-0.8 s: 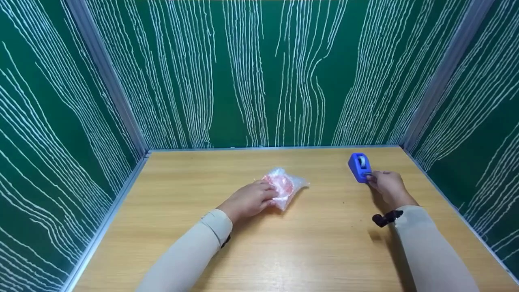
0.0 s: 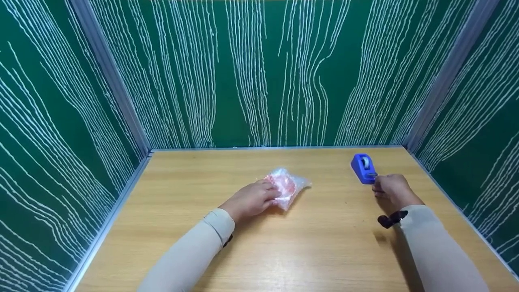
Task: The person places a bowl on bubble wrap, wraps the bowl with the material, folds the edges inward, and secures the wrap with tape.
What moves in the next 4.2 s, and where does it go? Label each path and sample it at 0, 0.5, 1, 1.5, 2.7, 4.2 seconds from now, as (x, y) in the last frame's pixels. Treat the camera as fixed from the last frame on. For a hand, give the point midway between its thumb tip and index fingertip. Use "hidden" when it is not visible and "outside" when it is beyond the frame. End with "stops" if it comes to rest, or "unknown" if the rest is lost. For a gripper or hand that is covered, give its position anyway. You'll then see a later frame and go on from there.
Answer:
small strip of clear tape: (375, 178) (375, 180) (375, 181) (372, 179) (279, 182) hidden
right hand: (391, 179) (389, 180) (389, 182) (381, 177) (292, 184) (297, 183)

